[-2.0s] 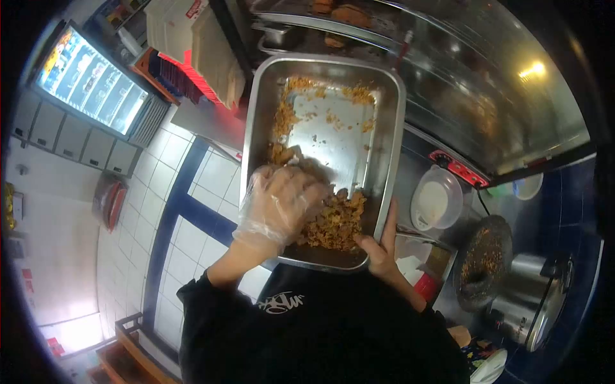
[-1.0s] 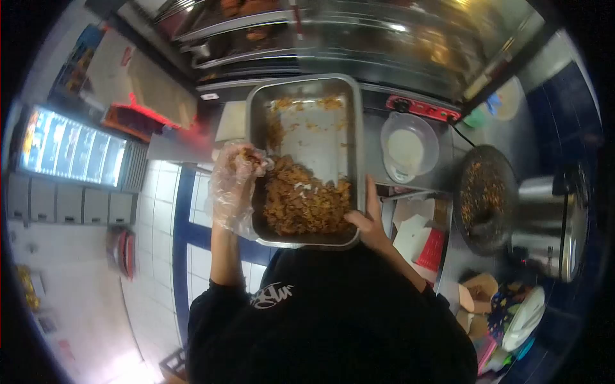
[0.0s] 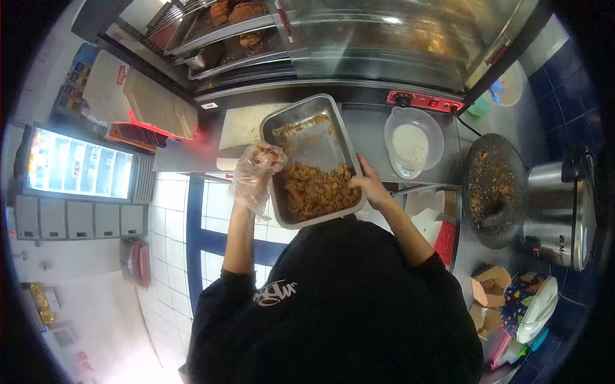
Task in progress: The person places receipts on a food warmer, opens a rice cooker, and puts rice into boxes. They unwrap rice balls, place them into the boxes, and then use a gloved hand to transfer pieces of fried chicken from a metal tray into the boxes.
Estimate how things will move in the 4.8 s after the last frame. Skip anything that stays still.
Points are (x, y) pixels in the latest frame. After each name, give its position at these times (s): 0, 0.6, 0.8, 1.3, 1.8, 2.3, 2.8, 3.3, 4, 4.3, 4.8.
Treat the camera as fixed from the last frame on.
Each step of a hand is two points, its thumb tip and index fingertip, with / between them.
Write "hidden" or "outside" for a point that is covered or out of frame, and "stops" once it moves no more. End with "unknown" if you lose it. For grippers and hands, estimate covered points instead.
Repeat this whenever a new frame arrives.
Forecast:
rectangular metal tray of fried chicken bits: (313, 161) (284, 146) (283, 136) stops
handful of fried chicken bits: (267, 155) (242, 154) (245, 151) (268, 128) (306, 116) (347, 121) (380, 136) (398, 154) (378, 185) (390, 168) (410, 137)
left hand: (274, 155)/(270, 147) (250, 155)/(245, 145) (252, 150)/(246, 140) (273, 124)/(271, 118) (303, 111)/(303, 103) (346, 116)/(351, 114) (383, 132)/(386, 124) (416, 159)/(408, 133) (388, 203)/(380, 169) (393, 165)/(397, 142) (414, 139)/(419, 132)
right hand: (353, 179)/(351, 152) (320, 117)/(324, 111) (321, 99)/(330, 95) (410, 180)/(418, 178) (411, 173)/(421, 172) (411, 173)/(421, 172) (420, 186)/(433, 184) (418, 216)/(431, 210) (413, 213)/(426, 205) (401, 231)/(408, 223) (388, 253)/(386, 244)

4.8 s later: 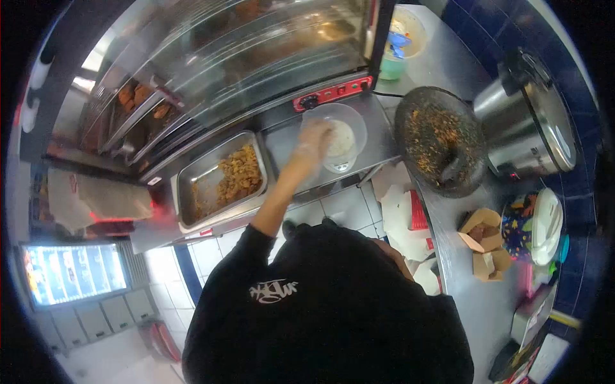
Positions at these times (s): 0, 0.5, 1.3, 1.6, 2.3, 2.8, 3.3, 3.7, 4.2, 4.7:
handful of fried chicken bits: (327, 134) (344, 143) stops
small fried chicken piece: hidden hidden hidden (216, 183) (206, 179) (231, 154) (321, 149) stops
left hand: (328, 136)/(331, 126) (239, 171)/(234, 164) (191, 181)/(191, 175) (214, 188)/(205, 182) (211, 176)/(208, 171) (236, 154)/(235, 149) (291, 136)/(286, 124) (230, 159)/(231, 151) (205, 151)/(207, 148) (216, 144)/(219, 143)

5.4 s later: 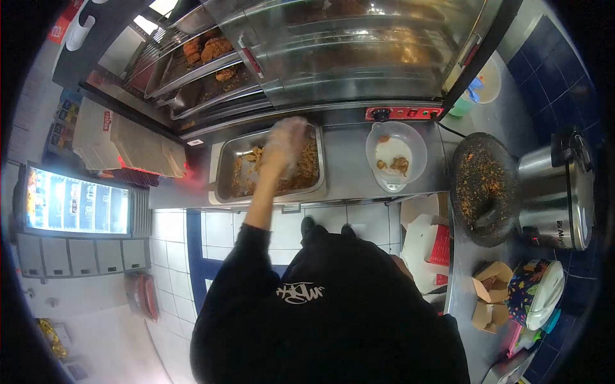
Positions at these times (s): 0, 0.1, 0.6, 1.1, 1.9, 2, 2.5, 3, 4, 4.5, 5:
small fried chicken piece: hidden hidden hidden (266, 144) (385, 157) stops
left hand: (301, 125)/(302, 119) (293, 139)/(291, 135) (292, 155)/(295, 142) (269, 141)/(269, 134) (390, 147)/(393, 134) (370, 134)/(370, 121) (258, 161)/(257, 155) (260, 161)/(263, 143) (286, 137)/(286, 134) (276, 145)/(276, 140) (298, 173)/(299, 167)

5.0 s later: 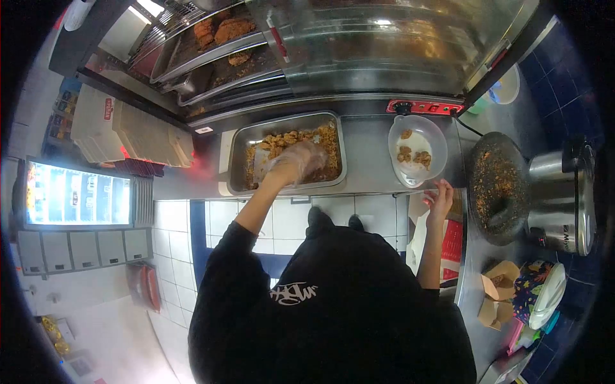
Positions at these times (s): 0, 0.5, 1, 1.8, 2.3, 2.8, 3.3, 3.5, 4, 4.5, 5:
clear plastic weighing bowl: (418, 149) (418, 149) (418, 149) (418, 149) (418, 149) (418, 149) (418, 149) (418, 149) (418, 149) (417, 149) (494, 194)
handful of fried chicken bits: (422, 158) (422, 158) (422, 158) (422, 158) (422, 158) (422, 158) (422, 158) (422, 158) (422, 158) (422, 158) (485, 202)
small fried chicken piece: (402, 157) (402, 157) (402, 157) (402, 157) (402, 157) (402, 157) (402, 157) (402, 157) (402, 157) (402, 157) (473, 199)
small fried chicken piece: (406, 134) (406, 134) (406, 134) (406, 134) (406, 134) (406, 134) (406, 134) (406, 134) (406, 134) (406, 134) (483, 172)
small fried chicken piece: (406, 151) (406, 151) (406, 151) (406, 151) (406, 151) (406, 151) (406, 151) (406, 151) (406, 151) (406, 151) (475, 191)
small fried chicken piece: hidden hidden hidden hidden (283, 135) (335, 137) (381, 161) (397, 152) (410, 141) (410, 141) (485, 183)
left hand: (319, 164)/(319, 158) (290, 132)/(292, 130) (285, 131)/(286, 127) (298, 145)/(300, 138) (293, 137)/(292, 130) (338, 136)/(336, 130) (393, 159)/(398, 156) (407, 160)/(411, 149) (329, 120)/(325, 109) (282, 151)/(276, 136) (284, 154)/(283, 137)
right hand: (443, 179)/(441, 178) (442, 181)/(440, 179) (441, 181)/(439, 180) (438, 177)/(435, 177) (439, 175)/(436, 175) (443, 178)/(438, 177) (451, 189)/(447, 187) (449, 189)/(445, 187) (442, 181)/(441, 179) (433, 169)/(435, 170) (497, 229)/(500, 218)

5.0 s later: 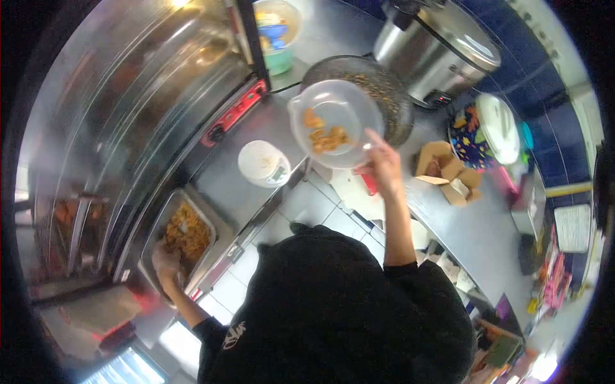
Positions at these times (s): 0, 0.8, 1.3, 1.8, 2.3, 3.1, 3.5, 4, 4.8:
clear plastic weighing bowl: (336, 123) (468, 156) (272, 147) (258, 154) stops
fried chicken piece: hidden hidden (148, 249) (153, 243) (220, 162) (260, 155) stops
left hand: (176, 248)/(166, 237) (164, 249)/(159, 242) (138, 255)/(139, 242) (148, 247)/(146, 234) (224, 165)/(219, 154) (153, 218)/(148, 214) (168, 246)/(158, 237) (153, 246)/(150, 245) (145, 227)/(139, 219)
right hand: (369, 145)/(367, 132) (473, 185)/(488, 167) (303, 153)/(305, 135) (296, 145)/(302, 139) (326, 162)/(330, 151) (323, 168)/(322, 158) (313, 171)/(311, 162) (319, 174)/(318, 166) (328, 178)/(326, 168)

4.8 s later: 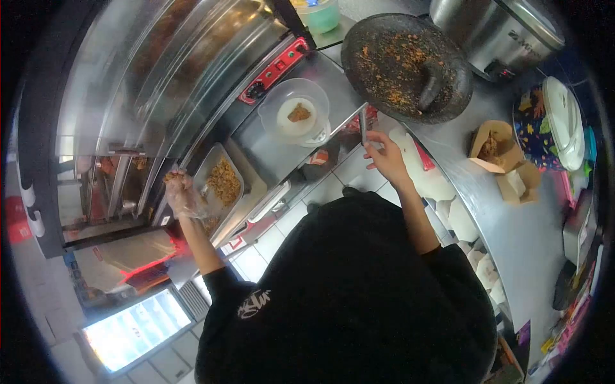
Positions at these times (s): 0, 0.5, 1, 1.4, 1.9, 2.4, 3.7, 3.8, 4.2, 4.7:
fried chicken piece: hidden hidden (211, 186) (185, 189) (178, 196) (249, 127) (305, 123) stops
fried chicken piece: hidden hidden hidden hidden hidden hidden (179, 190) (177, 193) (173, 197) (273, 117)
left hand: (177, 177)/(174, 170) (200, 198)/(196, 199) (212, 185)/(207, 181) (180, 188)/(180, 185) (173, 192)/(174, 191) (241, 137)/(235, 126) (182, 185)/(180, 183) (179, 189)/(177, 187) (170, 195)/(164, 192) (282, 119)/(278, 110)
right hand: (366, 143)/(367, 132) (367, 150)/(366, 140) (354, 153)/(355, 144) (350, 151)/(352, 142) (355, 149)/(354, 142) (348, 150)/(347, 142) (361, 153)/(361, 142) (360, 153)/(359, 144) (348, 152)/(350, 144) (332, 124)/(338, 115)

